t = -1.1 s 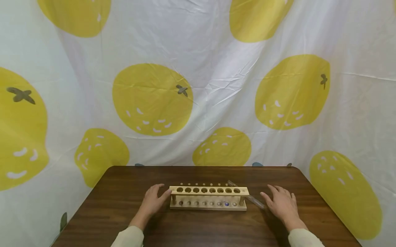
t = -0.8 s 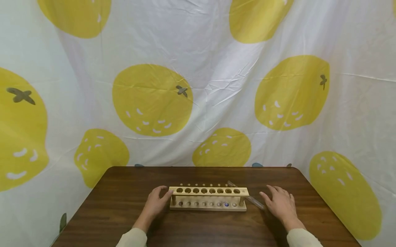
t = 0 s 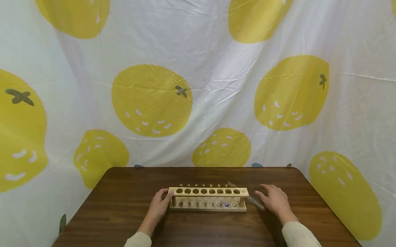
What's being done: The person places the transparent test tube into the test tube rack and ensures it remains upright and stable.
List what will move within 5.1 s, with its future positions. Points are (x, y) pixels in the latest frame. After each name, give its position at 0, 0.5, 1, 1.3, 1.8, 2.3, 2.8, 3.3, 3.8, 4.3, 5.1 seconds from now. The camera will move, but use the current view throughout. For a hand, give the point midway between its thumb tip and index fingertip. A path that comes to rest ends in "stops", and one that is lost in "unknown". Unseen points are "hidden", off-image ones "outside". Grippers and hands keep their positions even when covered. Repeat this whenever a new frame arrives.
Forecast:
transparent test tube: (247, 196) (247, 196) (247, 196) (246, 195) (247, 195) (251, 196) (255, 194) (256, 185) (256, 176) (253, 169) (245, 169)
right hand: (257, 184) (253, 185) (246, 186) (246, 187) (246, 188) (248, 189) (252, 188) (254, 180) (255, 171) (253, 163) (244, 163)

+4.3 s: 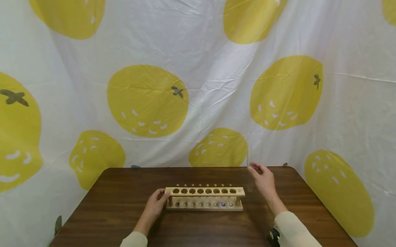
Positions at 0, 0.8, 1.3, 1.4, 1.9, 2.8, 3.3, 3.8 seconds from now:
transparent test tube: (249, 168) (241, 168) (238, 171) (237, 172) (235, 177) (234, 183) (234, 186) (233, 186)
right hand: (249, 162) (240, 163) (237, 168) (236, 169) (234, 172) (234, 178) (232, 182) (232, 182)

